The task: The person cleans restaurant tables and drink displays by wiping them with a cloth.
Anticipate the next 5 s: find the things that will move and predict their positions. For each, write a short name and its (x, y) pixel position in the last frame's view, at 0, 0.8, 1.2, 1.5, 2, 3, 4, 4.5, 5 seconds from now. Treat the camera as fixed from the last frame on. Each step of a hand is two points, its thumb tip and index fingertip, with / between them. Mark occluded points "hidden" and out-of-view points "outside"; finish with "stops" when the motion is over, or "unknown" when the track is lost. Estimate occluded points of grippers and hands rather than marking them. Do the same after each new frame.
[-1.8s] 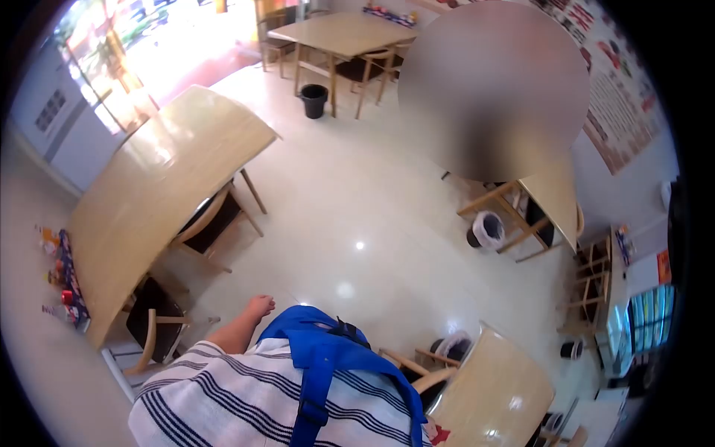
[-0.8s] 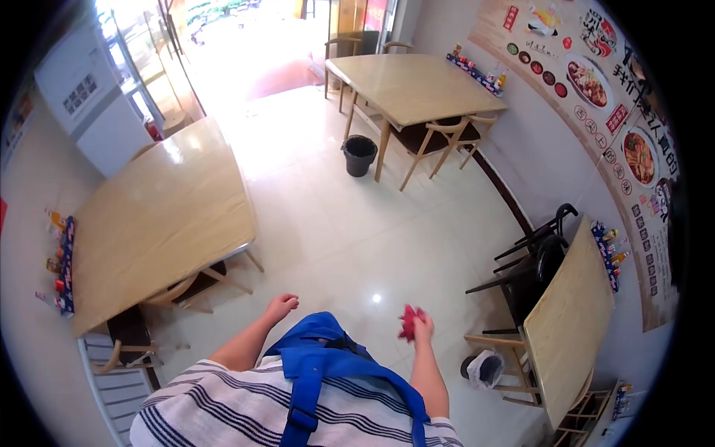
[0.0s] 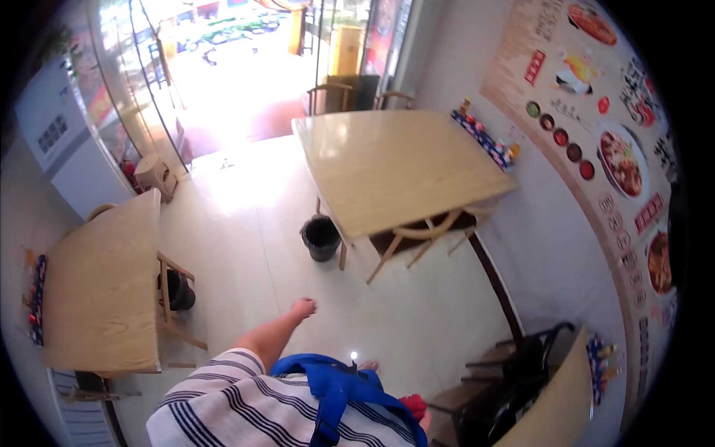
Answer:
red cloth: (413, 407) (406, 201) (371, 176) (363, 135) (300, 132) (390, 145) (422, 134) (382, 145) (411, 156)
left hand: (309, 310)/(310, 310) (321, 230)/(315, 231) (332, 205)/(313, 201) (334, 208)/(314, 204) (334, 207)/(314, 202) (346, 173)/(334, 167) stops
right hand: (425, 403)/(422, 395) (411, 212)/(406, 204) (371, 180)/(374, 171) (363, 135)/(363, 131) (301, 137)/(299, 134) (384, 153)/(386, 145) (415, 135)/(419, 137) (391, 153)/(390, 149) (408, 167)/(410, 162)

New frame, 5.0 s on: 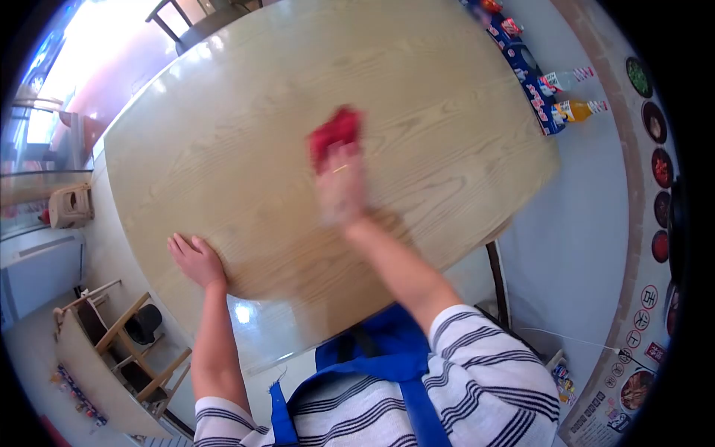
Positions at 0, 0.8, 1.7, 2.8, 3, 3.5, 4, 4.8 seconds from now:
red cloth: (335, 136) (465, 146) (554, 142) (555, 145) (544, 82) (509, 77) (537, 63) (538, 97)
left hand: (194, 239)/(175, 235) (197, 242)/(172, 238) (401, 152)/(377, 150) stops
right hand: (327, 176)/(334, 155) (443, 166)/(454, 149) (553, 152)/(557, 145) (558, 149)/(555, 143) (558, 84)/(554, 76) (513, 59)/(510, 60) (524, 58)/(524, 58) (547, 87)/(544, 86)

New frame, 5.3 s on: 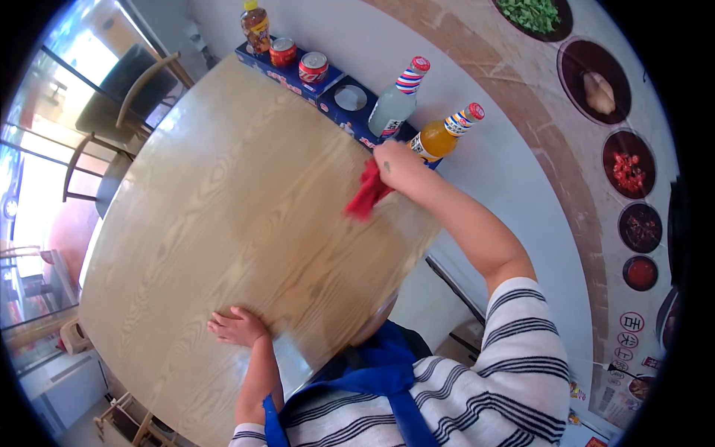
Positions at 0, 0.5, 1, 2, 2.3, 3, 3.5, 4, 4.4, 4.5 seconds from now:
red cloth: (369, 190) (409, 227) (439, 119) (422, 210) (411, 187) (354, 128) (362, 204) (461, 219) (331, 256) (314, 253)
orange soda bottle: (441, 136) (441, 136) (418, 135) (416, 140) (430, 135) (436, 138) stops
right hand: (381, 160)/(382, 161) (427, 209)/(420, 195) (443, 126)/(436, 96) (430, 189)/(408, 166) (433, 189)/(411, 148) (367, 146)/(365, 138) (377, 236)/(366, 226) (461, 213)/(461, 205) (335, 280)/(325, 270) (322, 275)/(309, 267)

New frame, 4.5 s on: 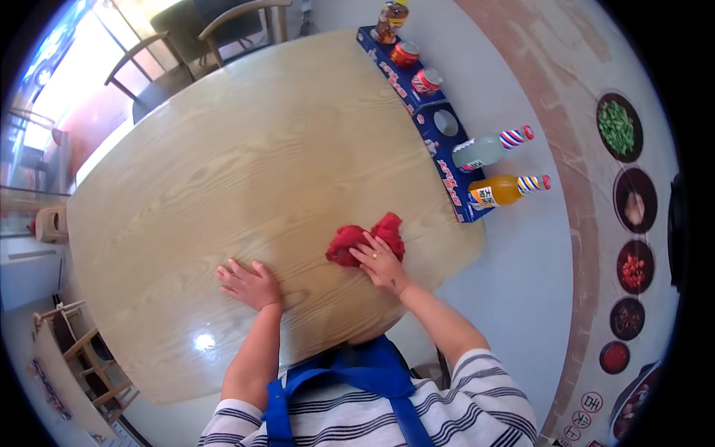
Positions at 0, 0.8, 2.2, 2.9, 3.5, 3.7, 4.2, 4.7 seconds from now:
red cloth: (364, 241) (251, 60) (469, 259) (384, 126) (414, 161) (395, 114) (328, 214) (263, 61)
right hand: (362, 265)/(354, 253) (248, 67)/(244, 63) (461, 278)/(467, 268) (373, 139)/(384, 122) (406, 173)/(416, 156) (390, 128)/(402, 117) (325, 239)/(310, 218) (254, 71)/(265, 61)

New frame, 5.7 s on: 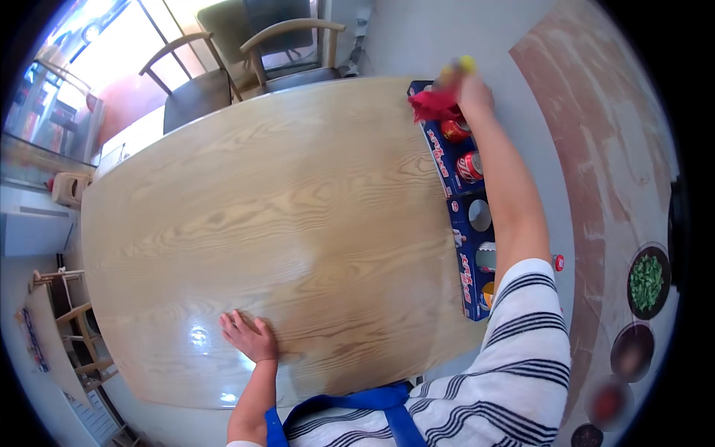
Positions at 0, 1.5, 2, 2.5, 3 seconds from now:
red cloth: (436, 105) (462, 162) (430, 104) (358, 158) (437, 214)
right hand: (457, 89)/(459, 88) (454, 143)/(448, 141) (424, 125)/(426, 121) (363, 181)/(357, 171) (434, 241)/(438, 223)

